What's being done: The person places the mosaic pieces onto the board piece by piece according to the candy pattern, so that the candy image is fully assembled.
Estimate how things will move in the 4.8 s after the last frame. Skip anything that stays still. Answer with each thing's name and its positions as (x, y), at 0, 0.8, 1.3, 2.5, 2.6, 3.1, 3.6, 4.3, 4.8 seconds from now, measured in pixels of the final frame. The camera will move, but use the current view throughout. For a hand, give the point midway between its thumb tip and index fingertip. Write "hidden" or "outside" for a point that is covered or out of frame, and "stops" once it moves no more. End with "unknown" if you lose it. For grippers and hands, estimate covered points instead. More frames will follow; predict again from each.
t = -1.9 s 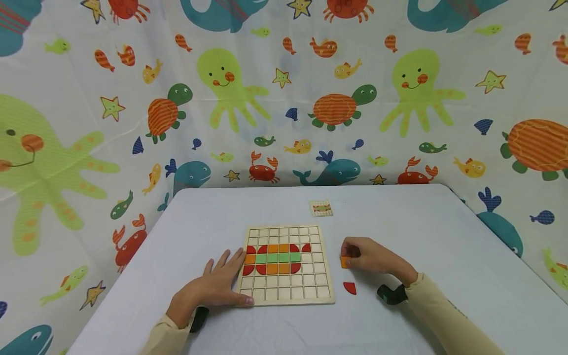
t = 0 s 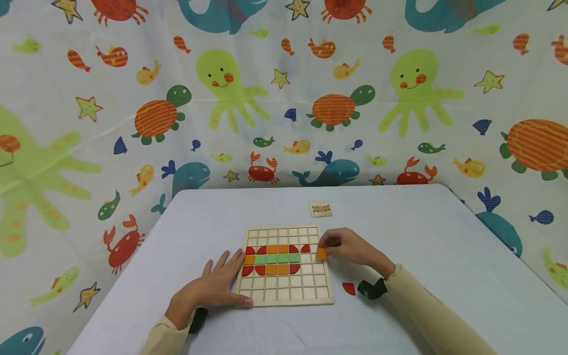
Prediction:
orange square mosaic tile: (321, 254) (309, 256) stops
right hand: (316, 251) (304, 253) (301, 254) (300, 256) (301, 256) (310, 253) (328, 264) (340, 284) (343, 285)

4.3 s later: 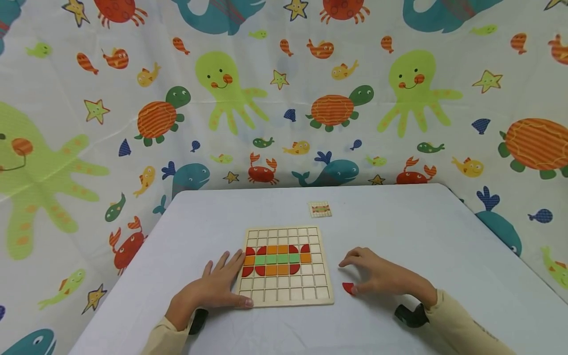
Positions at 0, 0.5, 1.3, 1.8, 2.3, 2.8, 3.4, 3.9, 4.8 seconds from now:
red quarter-circle mosaic tile: (349, 288) (349, 281) (346, 269) (335, 266) (319, 263) (309, 263) (308, 267) (307, 268) hidden
right hand: (340, 284) (343, 285) (340, 272) (328, 265) (313, 262) (304, 263) (302, 267) (302, 268) unknown

